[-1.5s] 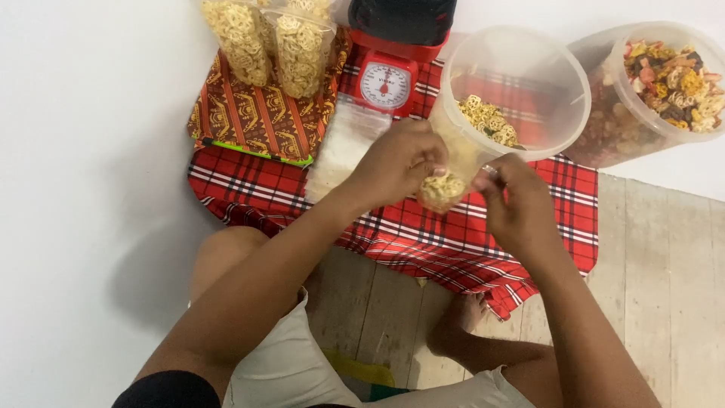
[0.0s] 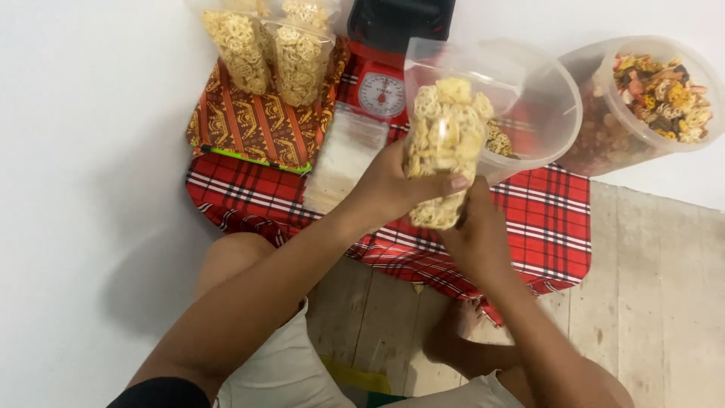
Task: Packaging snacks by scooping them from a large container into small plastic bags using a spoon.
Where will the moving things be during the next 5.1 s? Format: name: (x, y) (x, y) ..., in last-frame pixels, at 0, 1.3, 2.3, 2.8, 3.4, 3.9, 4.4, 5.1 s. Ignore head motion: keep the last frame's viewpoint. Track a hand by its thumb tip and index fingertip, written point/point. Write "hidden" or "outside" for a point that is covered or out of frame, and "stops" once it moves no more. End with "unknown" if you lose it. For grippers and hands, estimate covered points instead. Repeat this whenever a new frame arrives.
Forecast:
clear zip bag filled with yellow snacks: (446, 142) (470, 194) (428, 151) (438, 138) (453, 150) (457, 175) (463, 187) (467, 156)
left hand: (462, 183)/(452, 150) (473, 222)/(461, 184) (449, 165)/(438, 158) (453, 178)/(447, 153) (455, 175)/(448, 147) (454, 196)/(448, 155) (462, 196)/(452, 161) (449, 195)/(443, 172)
right hand: (424, 215)/(452, 193) (490, 177)/(480, 188) (424, 214)/(471, 165) (431, 215)/(453, 176) (446, 200)/(449, 190) (472, 194)/(481, 175) (502, 174)/(491, 167) (455, 218)/(455, 200)

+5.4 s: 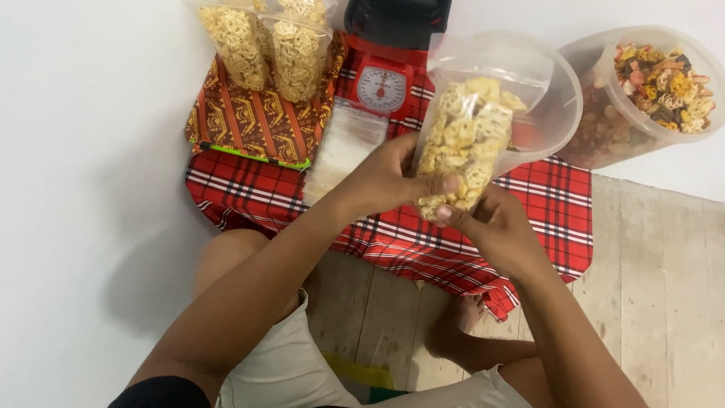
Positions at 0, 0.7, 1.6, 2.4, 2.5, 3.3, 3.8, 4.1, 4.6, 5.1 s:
clear zip bag filled with yellow snacks: (468, 136) (441, 143) (184, 41) (192, 71) (193, 73) (208, 89) stops
empty clear zip bag: hidden hidden hidden hidden hidden (347, 147) (361, 126) (377, 155) (385, 184) (444, 209)
left hand: (454, 185)/(445, 159) (444, 188)/(439, 151) (196, 58)/(184, 8) (199, 89)/(189, 55) (201, 92)/(188, 58) (245, 130)/(216, 109) (339, 90)/(321, 129) (342, 75)/(413, 102) (410, 144)/(432, 109) (439, 272)/(453, 148)
right hand: (438, 214)/(442, 200) (421, 235)/(486, 138) (237, 58)/(248, 2) (230, 84)/(242, 57) (229, 84)/(241, 56) (345, 190)/(341, 164) (397, 145)/(386, 134) (396, 241)/(372, 221) (403, 261)/(400, 243) (460, 207)/(449, 211)

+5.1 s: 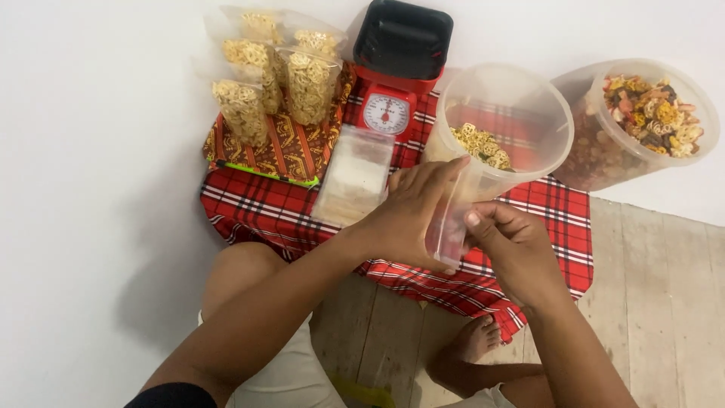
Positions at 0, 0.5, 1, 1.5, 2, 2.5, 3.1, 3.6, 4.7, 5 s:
empty clear zip bag: (455, 218) (455, 220) (454, 235) (477, 228) (459, 215) (456, 237) (432, 221) (416, 205) (404, 193) (402, 188)
left hand: (451, 279)/(463, 161) (461, 290)/(467, 160) (455, 229)/(436, 216) (441, 235)/(433, 247) (433, 213)/(412, 224) (453, 292)/(478, 191) (427, 199)/(423, 135) (415, 172)/(417, 133) (399, 148)/(417, 133) (391, 143)/(407, 128)
right hand: (470, 216)/(460, 220) (463, 219)/(453, 217) (456, 239)/(453, 256) (450, 244)/(455, 258) (470, 234)/(485, 245) (464, 248)/(471, 269) (444, 267)/(455, 193) (414, 279)/(443, 198) (436, 246)/(442, 218) (452, 238)/(447, 238)

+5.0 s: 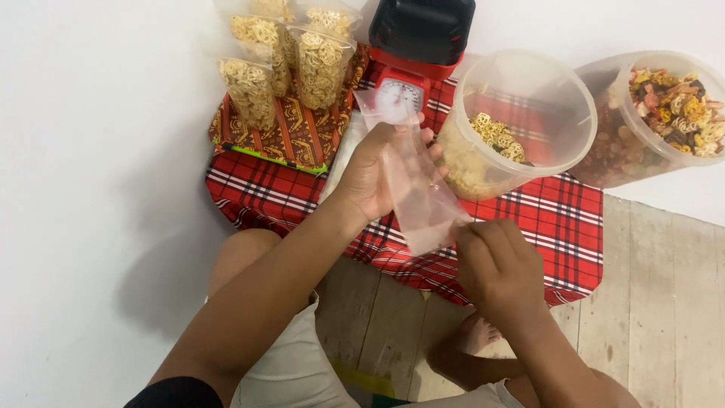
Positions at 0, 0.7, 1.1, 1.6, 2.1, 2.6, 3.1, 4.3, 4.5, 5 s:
empty clear zip bag: (412, 176) (412, 166) (426, 192) (469, 210) (472, 210) (434, 191) (432, 183) (411, 152) (421, 153) (477, 148)
left hand: (402, 127)/(419, 113) (436, 174)/(424, 87) (455, 208)/(443, 98) (462, 260)/(484, 151) (457, 227)/(473, 180) (449, 154)/(443, 123) (457, 165)/(447, 133) (392, 110)/(422, 90) (414, 129)/(433, 91) (428, 141)/(379, 94)
right hand: (463, 229)/(458, 229) (458, 255)/(452, 248) (403, 262)/(445, 190) (491, 212)/(487, 211) (508, 200)/(497, 209) (416, 260)/(428, 206) (412, 245)/(434, 190) (461, 234)/(455, 209) (479, 220)/(463, 208) (505, 202)/(494, 207)

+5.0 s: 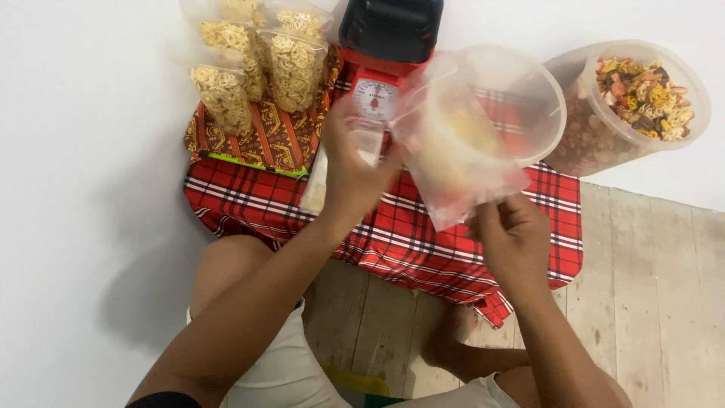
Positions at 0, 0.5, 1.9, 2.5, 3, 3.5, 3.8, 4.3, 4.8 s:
empty clear zip bag: (455, 145) (445, 142) (537, 178) (514, 181) (422, 191) (385, 144) (378, 138) (389, 150) (378, 159)
left hand: (406, 141)/(354, 97) (447, 200)/(438, 194) (463, 226)/(455, 226) (451, 244)/(429, 107) (424, 188)/(423, 124) (348, 103)/(367, 84) (336, 93)/(344, 90) (347, 104)/(355, 103) (347, 103)/(347, 104)
right hand: (486, 197)/(476, 202) (455, 202)/(456, 222) (523, 220)/(476, 170) (440, 247)/(460, 193) (405, 267)/(460, 162) (411, 281)/(465, 163) (448, 217)/(458, 204) (454, 205)/(454, 208) (435, 219)/(431, 240)

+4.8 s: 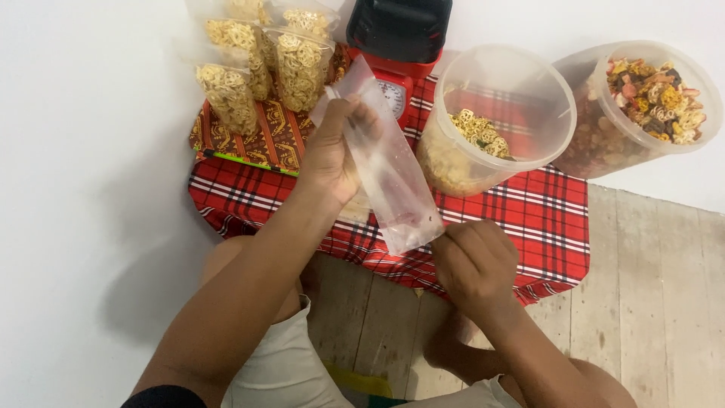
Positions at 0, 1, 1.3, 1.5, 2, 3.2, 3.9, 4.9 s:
empty clear zip bag: (382, 159) (443, 181) (438, 110) (423, 107) (416, 99) (419, 108) (423, 112) (418, 96)
metal spoon: hidden hidden hidden hidden (489, 122) (500, 124) (480, 151) (481, 143)
left hand: (351, 101)/(350, 102) (469, 212)/(465, 141) (460, 143)/(446, 63) (445, 139)/(430, 66) (436, 130)/(426, 65) (435, 135)/(424, 74) (435, 148)/(428, 72) (438, 136)/(418, 53)
right hand: (440, 221)/(436, 241) (422, 253)/(451, 161) (495, 144)/(510, 147) (516, 166)/(519, 164) (509, 129)/(516, 119) (533, 115)/(534, 126) (515, 143)/(514, 145) (498, 128)/(496, 128)

